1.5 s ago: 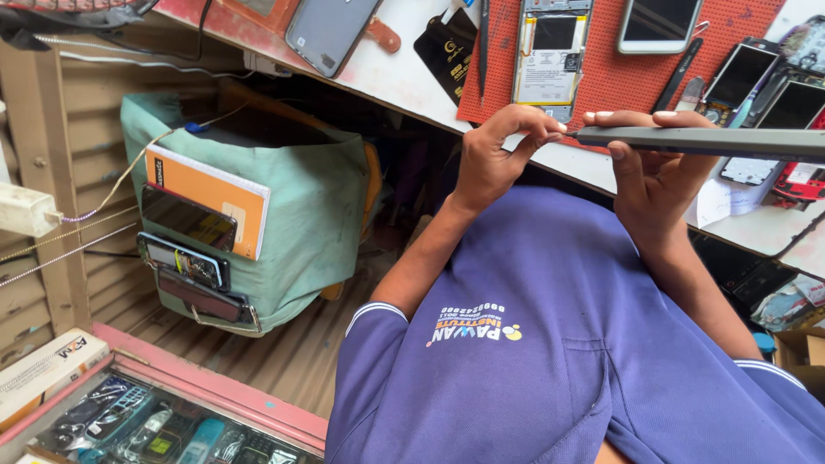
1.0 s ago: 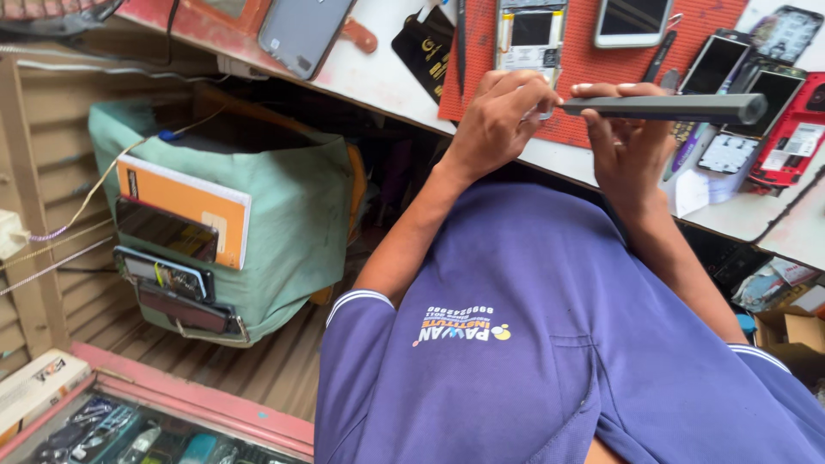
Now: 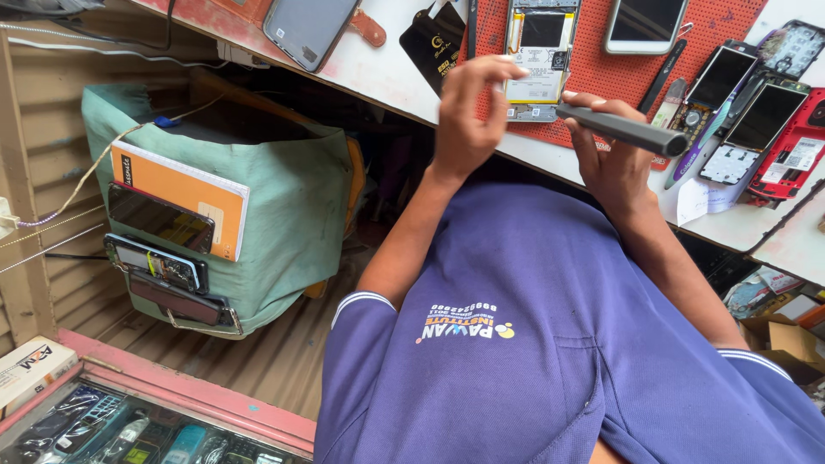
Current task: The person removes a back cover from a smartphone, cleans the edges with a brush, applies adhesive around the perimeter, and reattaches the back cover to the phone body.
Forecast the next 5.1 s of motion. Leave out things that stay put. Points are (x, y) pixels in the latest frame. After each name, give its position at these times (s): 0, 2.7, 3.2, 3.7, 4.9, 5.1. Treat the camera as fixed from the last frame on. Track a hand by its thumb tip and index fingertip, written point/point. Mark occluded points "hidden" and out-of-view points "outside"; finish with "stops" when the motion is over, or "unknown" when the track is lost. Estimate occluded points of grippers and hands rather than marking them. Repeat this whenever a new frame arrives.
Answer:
gray pen-style electric screwdriver: (619, 130) (641, 45) (592, 78) (591, 55) stops
gray phone back cover: (312, 22) (312, 22) (312, 22) (312, 22) outside outside
left hand: (498, 87)/(507, 76) outside unknown
right hand: (569, 121)/(597, 103) (601, 106)/(625, 85) (572, 122)/(604, 99) (570, 114)/(591, 96) (337, 52)/outside (339, 43)/outside

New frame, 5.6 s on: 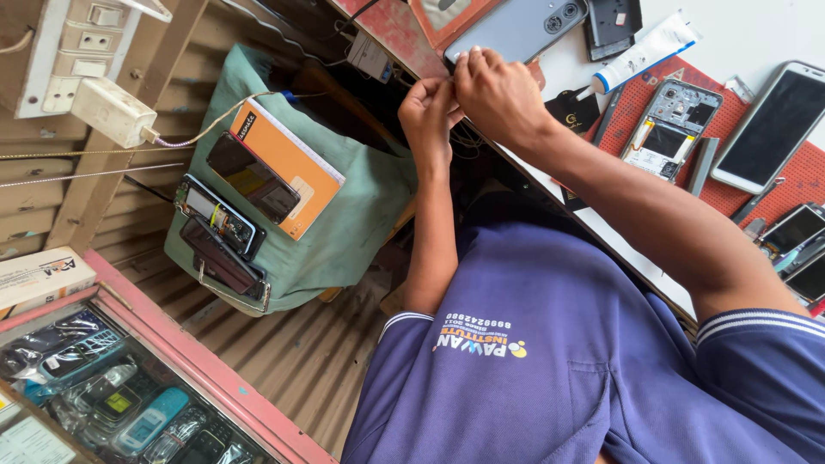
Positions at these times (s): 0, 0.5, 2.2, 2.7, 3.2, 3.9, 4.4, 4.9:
gray pen-style electric screwdriver: (703, 168) (703, 168) (703, 168) (703, 168) (703, 168) (681, 202) (697, 207) (817, 218)
gray phone back cover: (518, 28) (515, 35) (499, 59) (497, 54) (498, 57) (650, 124) stops
left hand: (446, 74)/(449, 78) (452, 72)/(450, 87) (457, 66)/(456, 71) (451, 58)/(453, 61) (439, 78)/(441, 78) (575, 112)/(570, 101) (625, 186)/(623, 176) (620, 212)/(624, 206)

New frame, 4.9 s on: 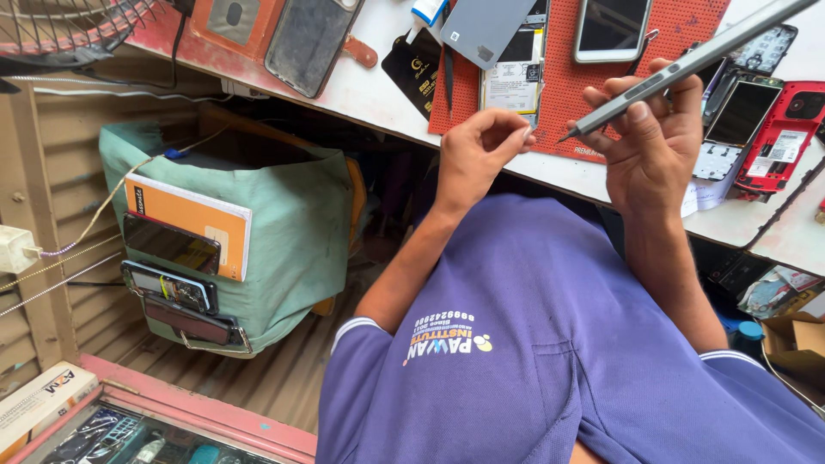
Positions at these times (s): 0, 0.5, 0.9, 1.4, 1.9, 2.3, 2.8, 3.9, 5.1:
gray pen-style electric screwdriver: (696, 61) (637, 119) (608, 146) (539, 128) (537, 124) (530, 123) (509, 131) stops
left hand: (526, 131)/(528, 123) (516, 150)/(499, 145) (517, 149)/(498, 146) (489, 122)/(486, 112) (484, 124)/(485, 114) (483, 124)/(482, 111) (476, 123)/(474, 113) (484, 119)/(480, 115) (487, 119)/(483, 117)
right hand: (638, 103)/(656, 73) (563, 136)/(605, 104) (549, 151)/(582, 119) (519, 122)/(537, 97) (520, 120)/(536, 92) (518, 119)/(533, 92) (515, 122)/(526, 99) (518, 118)/(528, 98) (514, 120)/(523, 103)

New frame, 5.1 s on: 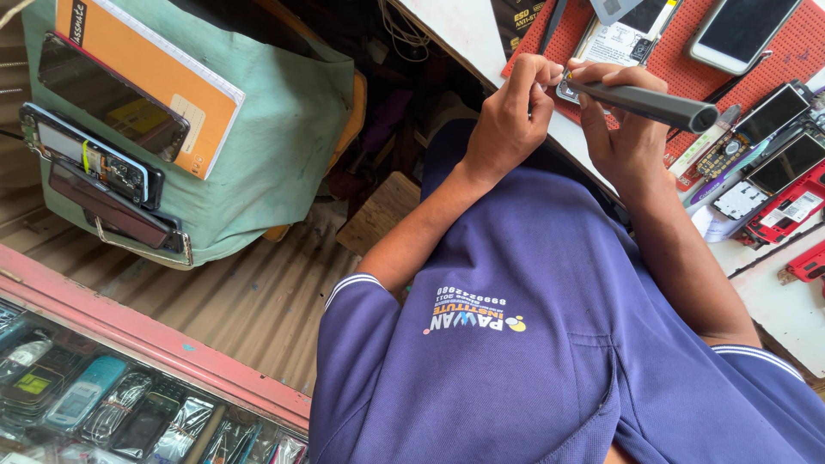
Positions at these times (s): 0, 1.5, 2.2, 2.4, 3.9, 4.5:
gray pen-style electric screwdriver: (638, 103) (653, 84) stops
gray phone back cover: (614, 6) (619, 83) outside outside outside outside
white glue tube with blue collar: hidden outside outside outside (590, 11) (595, 31)
left hand: (544, 80)/(545, 76) (563, 129)/(569, 92) outside outside outside outside
right hand: (580, 92)/(609, 75) (588, 117)/(622, 70) outside outside (539, 66)/(568, 32) (557, 82)/(580, 67)

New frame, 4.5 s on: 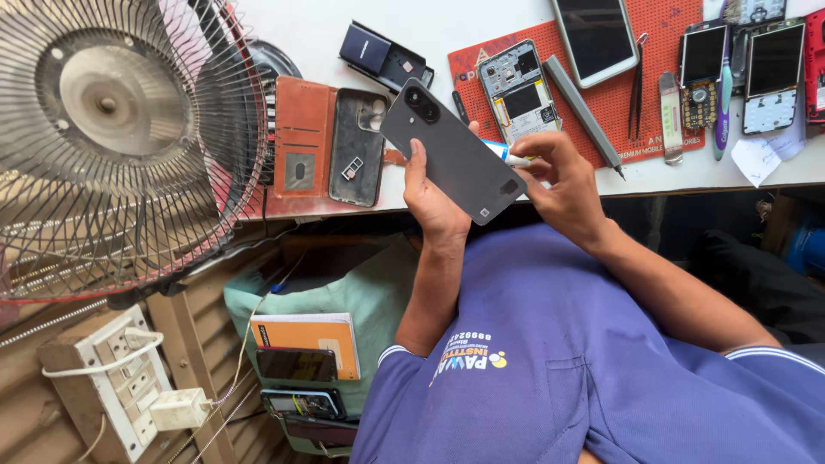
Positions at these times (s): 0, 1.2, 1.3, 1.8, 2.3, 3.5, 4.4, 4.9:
gray phone back cover: (452, 151) (421, 160) (451, 166) (512, 134) (509, 107) (530, 101) (544, 136) (537, 140)
purple and teal toothbrush: (724, 98) (724, 98) (724, 98) (731, 86) (781, 102) (595, 158) (649, 68) (641, 116)
left hand: (411, 143)/(435, 117) (392, 158)/(410, 139) (423, 154)/(446, 139) (470, 99)/(548, 76) (437, 78)/(542, 46) (451, 72)/(566, 41) (493, 88)/(587, 87) (492, 90)/(575, 86)
right hand: (517, 171)/(524, 150) (514, 163)/(502, 146) (505, 201)/(496, 190) (715, 136)/(727, 118) (742, 160)/(753, 149) (619, 177)/(592, 147) (660, 110)/(635, 89) (701, 111)/(656, 99)

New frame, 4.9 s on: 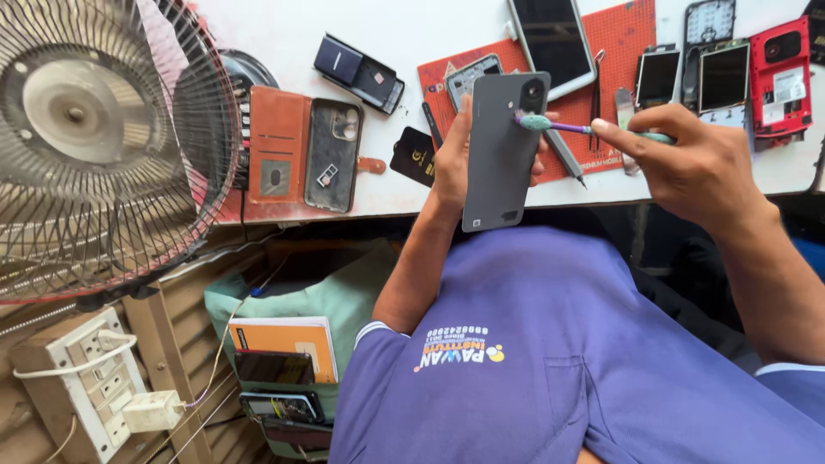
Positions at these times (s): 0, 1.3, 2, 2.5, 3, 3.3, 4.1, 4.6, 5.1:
gray phone back cover: (504, 151) (494, 136) (510, 132) (459, 109) (458, 101) (465, 107) stops
white glue tube with blue collar: hidden hidden hidden (644, 138) (620, 184) (613, 187) (606, 187) (621, 175) (639, 158)
purple and teal toothbrush: (593, 130) (628, 89) (612, 84) stops
left hand: (460, 102)/(539, 99) (444, 91)/(522, 86) (456, 78)/(532, 76) (404, 89)/(471, 65) (387, 100)/(472, 62) (392, 107)/(475, 65) (390, 106)/(473, 68) stops
right hand: (657, 124)/(614, 113) (642, 101)/(628, 79) (541, 170)/(515, 155) (608, 166)/(596, 137) (656, 183)/(608, 154) (631, 187)/(615, 161) (628, 185)/(611, 163) (646, 177)/(630, 151) (665, 158)/(649, 132)

